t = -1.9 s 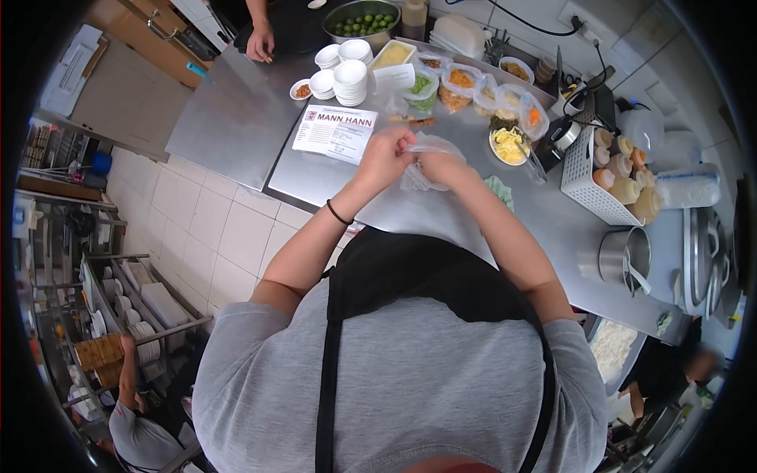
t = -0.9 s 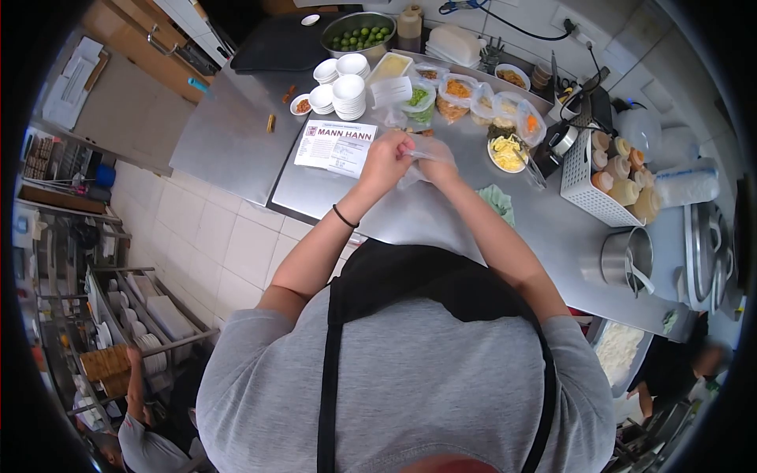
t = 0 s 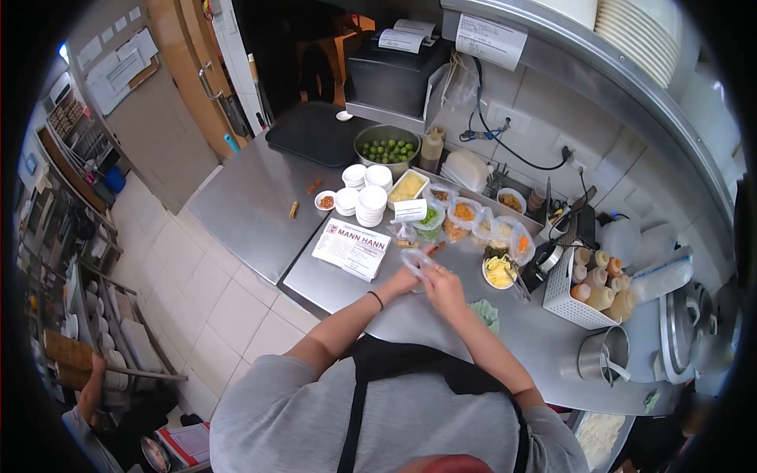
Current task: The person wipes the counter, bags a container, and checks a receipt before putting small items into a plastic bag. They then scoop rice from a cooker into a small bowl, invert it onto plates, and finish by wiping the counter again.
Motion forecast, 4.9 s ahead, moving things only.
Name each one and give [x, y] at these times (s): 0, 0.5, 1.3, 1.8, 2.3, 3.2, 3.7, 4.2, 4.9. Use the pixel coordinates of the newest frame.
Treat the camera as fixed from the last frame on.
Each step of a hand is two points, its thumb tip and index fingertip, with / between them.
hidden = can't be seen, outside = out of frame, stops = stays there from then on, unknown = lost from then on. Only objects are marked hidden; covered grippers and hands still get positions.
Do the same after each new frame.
clear plastic bag with small container: [415, 263] [418, 278] [430, 298] [441, 305] [458, 278] [462, 293] [436, 296] [447, 278] [468, 307]
left hand: [434, 275]/[434, 249] [431, 294]/[432, 275] [425, 301]/[424, 289] [428, 300]/[427, 291] [459, 268]/[459, 265] [464, 287]/[467, 275] [448, 289]/[451, 282] [446, 264]/[448, 256] [478, 293]/[480, 292]
right hand: [425, 277]/[424, 267] [428, 279]/[428, 275] [440, 296]/[446, 288] [456, 314]/[461, 314] [444, 282]/[438, 282] [472, 272]/[469, 267] [452, 281]/[454, 270] [457, 282]/[460, 269] [506, 245]/[504, 244]

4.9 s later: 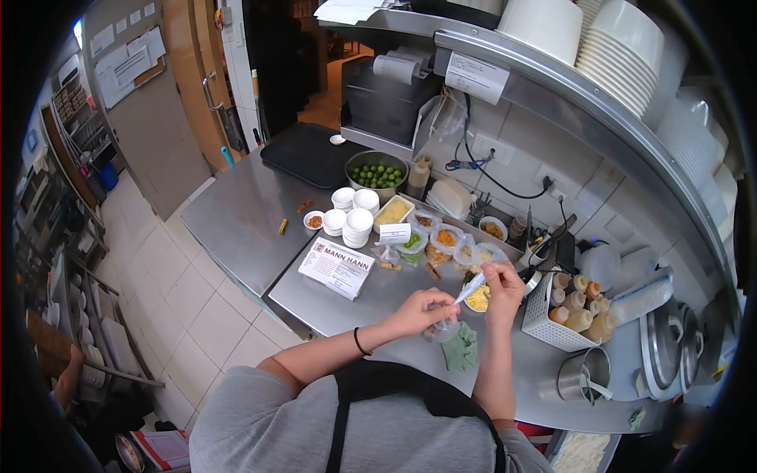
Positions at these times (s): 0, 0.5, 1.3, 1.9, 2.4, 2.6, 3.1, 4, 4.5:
clear plastic bag with small container: [446, 323] [393, 285] stops
long printed receipt: [394, 69] [394, 69] [363, 204] [524, 126] [540, 104] stops
short printed order slip: hidden hidden [394, 68] [394, 68] [403, 59] [403, 57] [389, 63] [632, 221] hidden
left hand: [455, 309]/[458, 309] [394, 287]/[390, 267] [316, 160]/[365, 162] [366, 78]/[370, 77] [388, 50]/[376, 41] [384, 52]/[374, 45] [366, 90]/[361, 86] [262, 225]/[262, 223] [354, 239]/[358, 240]
right hand: [482, 265]/[481, 265] [417, 205]/[421, 185] [384, 206]/[378, 192] [541, 145]/[543, 127] [516, 165]/[528, 150] [462, 172]/[472, 153] [419, 101]/[432, 91] [636, 240]/[637, 232] unknown

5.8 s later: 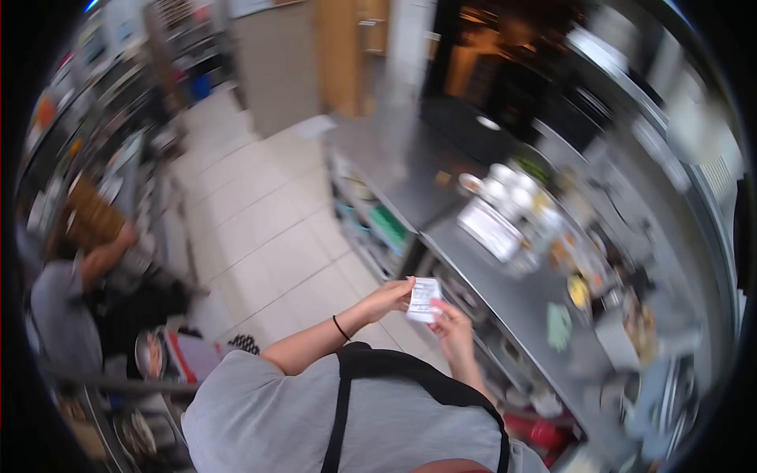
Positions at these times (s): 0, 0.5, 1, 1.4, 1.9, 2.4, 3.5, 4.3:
short printed order slip: [423, 299] [245, 235] [244, 151] [171, 118] [120, 125] [62, 123] hidden hidden
left hand: [410, 275]/[424, 288] [246, 234]/[248, 233] [208, 224]/[209, 224] [234, 292]/[237, 297] [192, 252]/[196, 258] [184, 201]/[189, 206] [214, 170]/[216, 177] [262, 199]/[265, 208]
right hand: [435, 314]/[434, 299] [264, 234]/[253, 231] [256, 153]/[250, 153] [177, 115]/[172, 115] [124, 122]/[120, 121] [68, 121]/[65, 118] [150, 163]/[153, 163] [219, 238]/[223, 233]

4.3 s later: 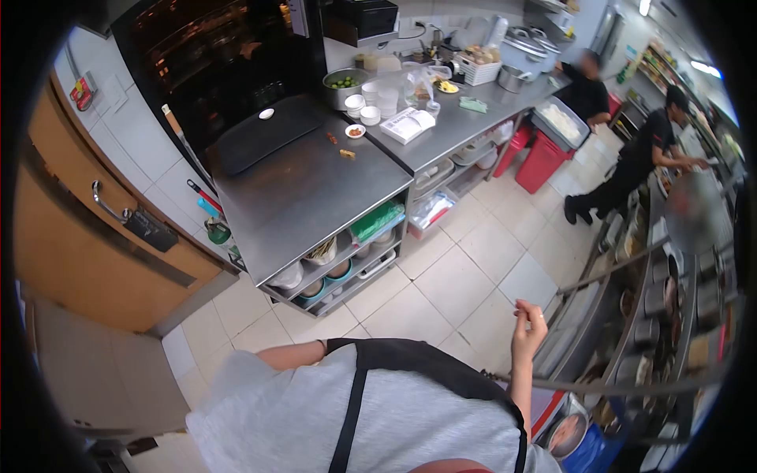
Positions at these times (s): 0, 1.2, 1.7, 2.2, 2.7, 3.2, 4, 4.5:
green cleaning cloth: [473, 105] [473, 105] [472, 104] [467, 102] [492, 105] [489, 99] [478, 100] [480, 121]
small clothespins: [347, 154] [315, 143] [418, 105] [424, 97] stops
left hand: [354, 368]/[359, 367] [330, 138]/[325, 138] [437, 88]/[434, 84] [444, 54]/[439, 50] outside outside [449, 72]/[446, 73] [466, 68]/[464, 67]
right hand: [524, 306]/[520, 301] [502, 119]/[498, 116] [492, 104]/[488, 98] [468, 101]/[464, 93] [501, 102]/[494, 97] [490, 96]/[485, 90] [483, 97]/[479, 91] [498, 112]/[490, 106]

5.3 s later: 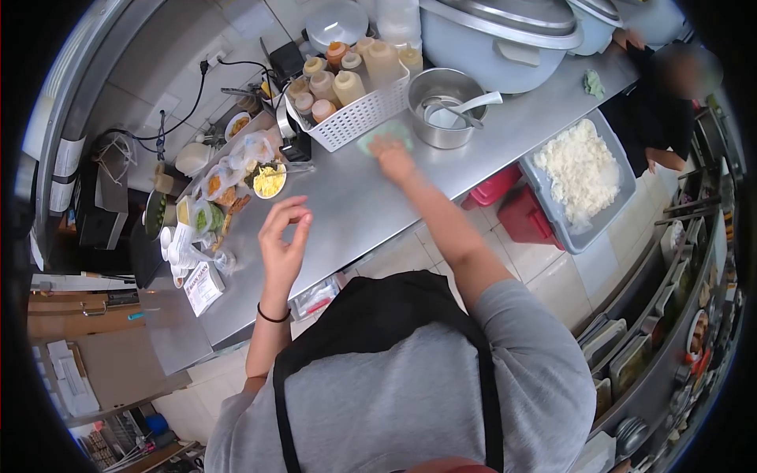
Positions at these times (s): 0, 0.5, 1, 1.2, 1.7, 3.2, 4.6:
green cleaning cloth: [384, 138] [493, 173] [361, 168] [368, 163] stops
white rice paddle: [471, 105] [471, 105] [471, 105] [486, 99] [454, 96] outside outside
small metal bowl: hidden hidden hidden hidden [456, 112] [451, 74] [451, 73]
large steel rice cooker lid: [509, 9] [509, 9] [509, 9] [509, 9] [509, 9] outside hidden
metal serving spoon: [455, 112] [455, 112] [455, 112] [449, 108] [433, 97] [442, 117] [442, 117]
left hand: [308, 213]/[307, 209] [307, 216]/[309, 212] [312, 203]/[314, 199] [308, 184]/[310, 180] [432, 97]/[427, 94] [427, 79]/[430, 69] [429, 75]/[428, 67]
right hand: [384, 157]/[370, 146] [494, 177]/[493, 178] [364, 162]/[359, 148] [429, 97]/[435, 90] [477, 89]/[477, 90] outside outside

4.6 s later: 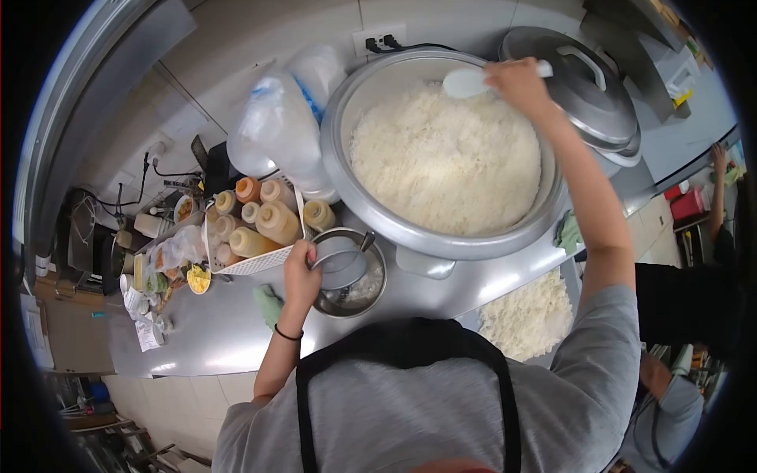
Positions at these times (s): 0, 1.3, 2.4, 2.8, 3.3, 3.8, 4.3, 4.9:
white rice paddle: [479, 80] [478, 152] [477, 90] [445, 116] [427, 140] [427, 167] [426, 173] [441, 180]
small metal bowl: [338, 261] [326, 258] [427, 139] [370, 101] [352, 100] stops
left hand: [314, 259]/[308, 257] [305, 256]/[302, 238] [401, 128]/[413, 128] [362, 118]/[357, 110] [352, 125]/[333, 109] stops
right hand: [489, 78]/[489, 70] [451, 185]/[452, 185] [467, 95]/[456, 86] [443, 116]/[443, 119] [437, 141]/[436, 139] [430, 173]/[435, 172] [429, 179]/[432, 179] [443, 189]/[444, 187]

